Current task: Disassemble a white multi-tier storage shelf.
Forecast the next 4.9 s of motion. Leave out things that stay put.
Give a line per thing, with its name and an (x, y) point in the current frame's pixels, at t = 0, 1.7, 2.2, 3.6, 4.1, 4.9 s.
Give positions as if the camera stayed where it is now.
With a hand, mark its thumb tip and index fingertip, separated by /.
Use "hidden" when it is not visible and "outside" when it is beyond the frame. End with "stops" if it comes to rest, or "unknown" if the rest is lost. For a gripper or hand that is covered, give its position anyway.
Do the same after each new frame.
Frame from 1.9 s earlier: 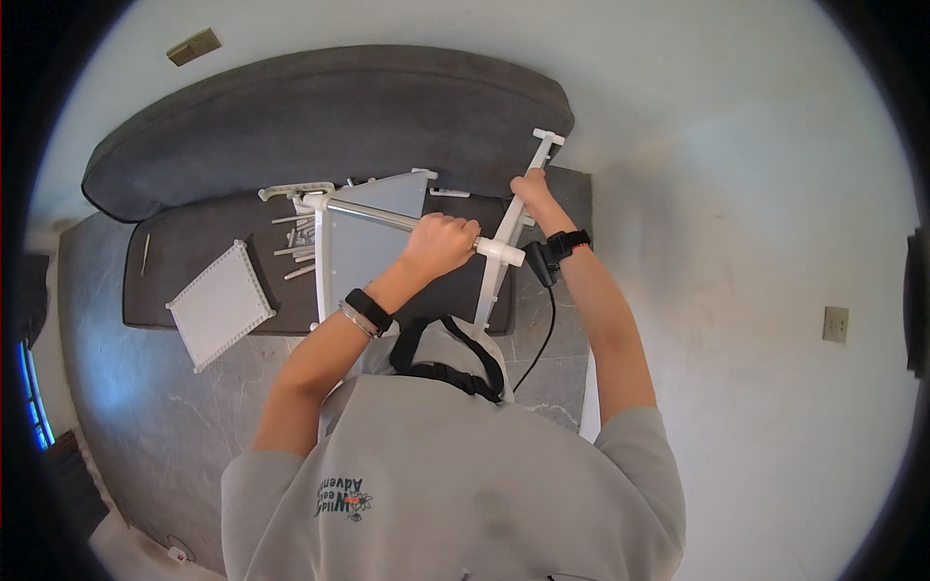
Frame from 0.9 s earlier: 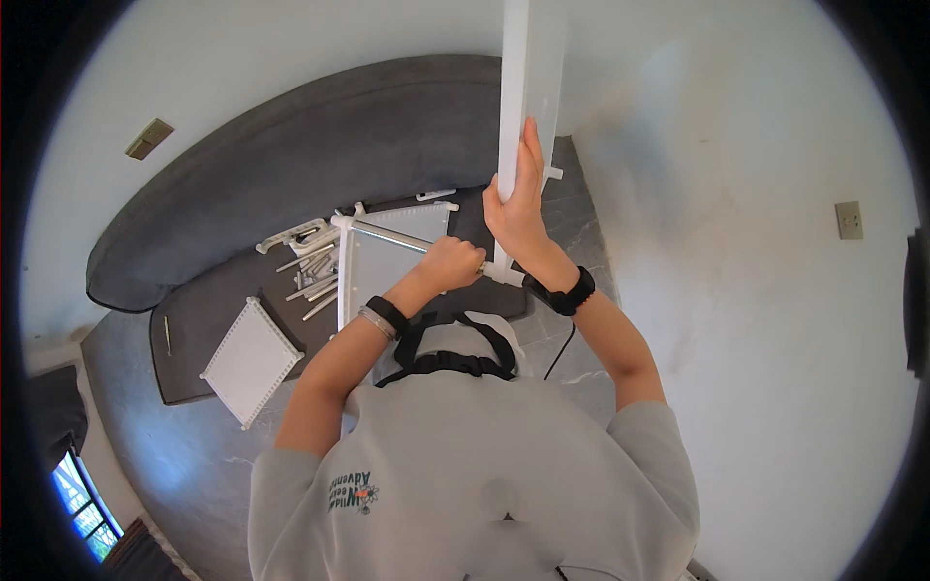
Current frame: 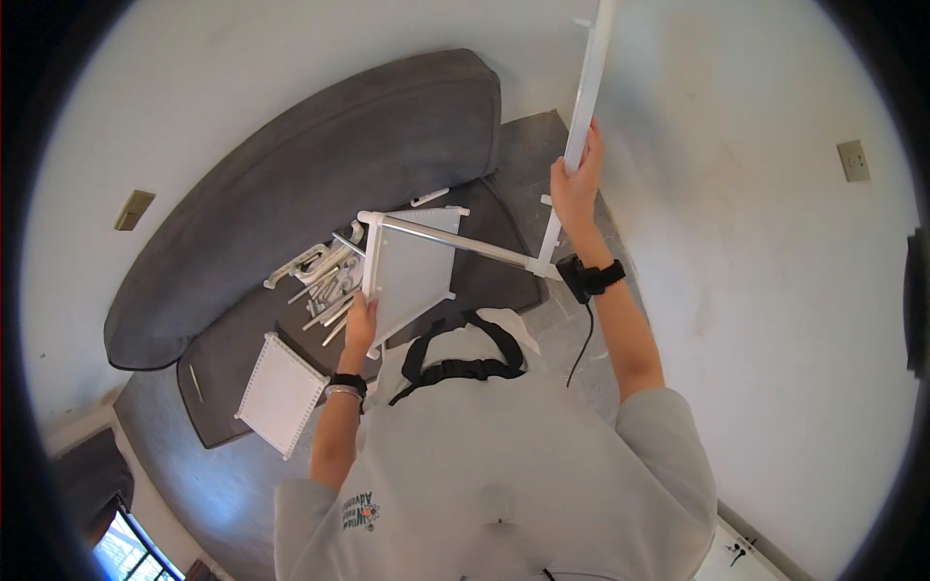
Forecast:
white plastic shelf tray: (410, 273) (344, 281) (360, 316) (350, 311) (348, 305) (333, 338)
white plastic shelf tray: (580, 131) (503, 254) (498, 250) (458, 252) (454, 247) (426, 254)
silver metal tube: (456, 241) (423, 285) (446, 265) (405, 301) (407, 310) (396, 327)
left hand: (373, 302)/(365, 299) (329, 314)/(328, 294) (365, 340)/(356, 324) (372, 286)/(368, 289) (347, 291)/(343, 296) (306, 323)/(310, 325)
right hand: (561, 162)/(587, 123) (435, 311)/(442, 300) (468, 284)/(481, 278) (380, 318)/(397, 315) (371, 333)/(388, 324) (346, 349)/(350, 340)

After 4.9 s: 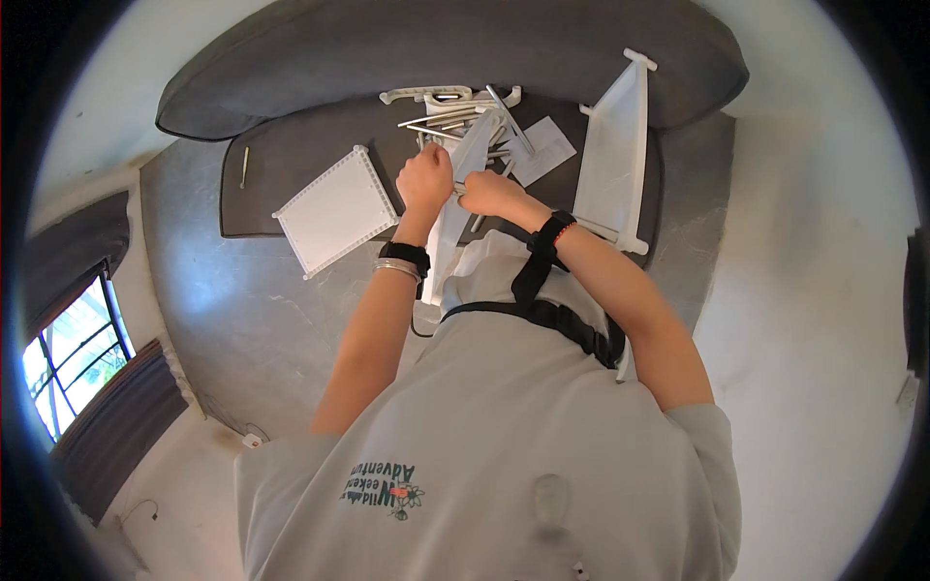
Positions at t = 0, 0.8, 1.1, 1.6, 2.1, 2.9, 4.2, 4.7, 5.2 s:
white plastic shelf tray: (459, 182) (455, 193) (456, 183) (450, 181) (454, 172) (458, 164) (452, 170) stops
white plastic shelf tray: (613, 163) (605, 159) (601, 156) (596, 167) (593, 166) (607, 166) (589, 174) (583, 181) (580, 191)
silver metal tube: (535, 211) (540, 200) (538, 193) (525, 193) (532, 194) (539, 186) (538, 170) (539, 165) (535, 157)
left hand: (440, 150)/(439, 155) (435, 191)/(413, 173) (447, 196)/(427, 190) (443, 179)/(421, 178) (458, 175)/(440, 173) (461, 164)/(443, 162) (456, 167)/(440, 167) stops
right hand: (469, 201)/(474, 195) (471, 195)/(473, 190) (465, 187)/(470, 182) (454, 179)/(463, 172) (472, 173)/(489, 175) (476, 157)/(490, 156) (543, 175)/(553, 172) (554, 177)/(565, 173) (549, 169)/(559, 162)

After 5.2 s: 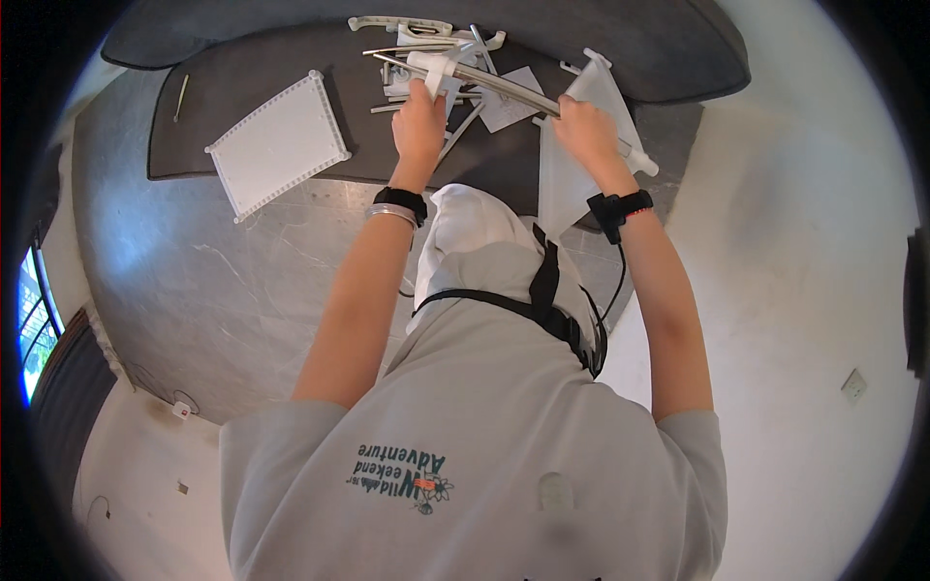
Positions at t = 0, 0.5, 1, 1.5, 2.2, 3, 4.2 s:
white plastic shelf tray: (440, 94) (442, 102) (434, 109) (427, 129) (432, 135) (422, 142) (433, 143)
silver metal tube: (541, 103) (543, 118) (537, 115) (538, 113) (554, 114) (542, 113) (547, 135)
left hand: (441, 98)/(423, 96) (444, 109)/(427, 108) (445, 105)/(428, 103) (457, 92)/(441, 87) (466, 100)/(452, 93) (452, 100)/(437, 93) (462, 112)/(450, 106)
right hand: (554, 119)/(566, 114) (547, 131)/(564, 130) (455, 103)/(483, 104) (480, 80)/(494, 79) (484, 97)/(506, 101) (477, 88)/(492, 92) (510, 120)/(521, 121)

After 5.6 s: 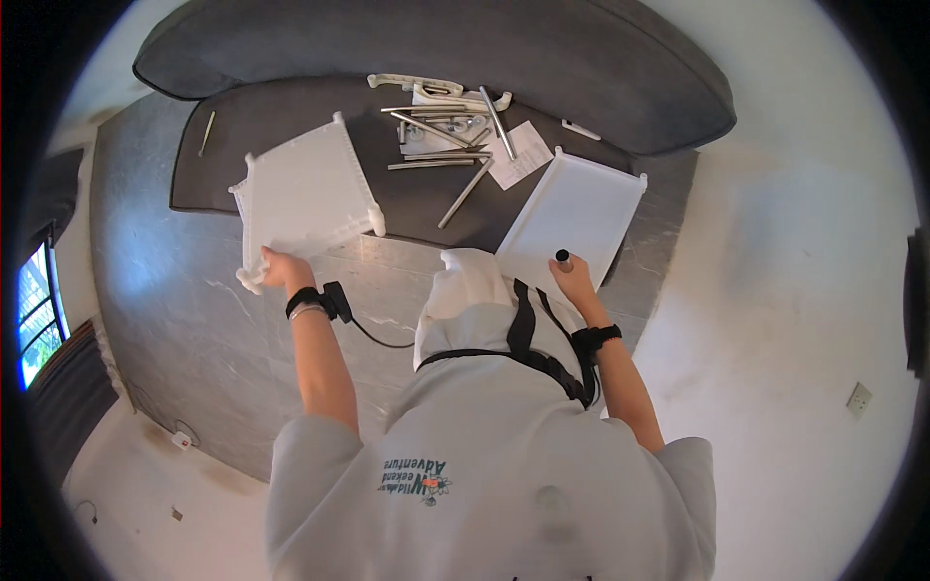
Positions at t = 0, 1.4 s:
white plastic shelf tray: (308, 196) (329, 180)
left hand: (266, 248)/(270, 257) (350, 228)/(354, 227)

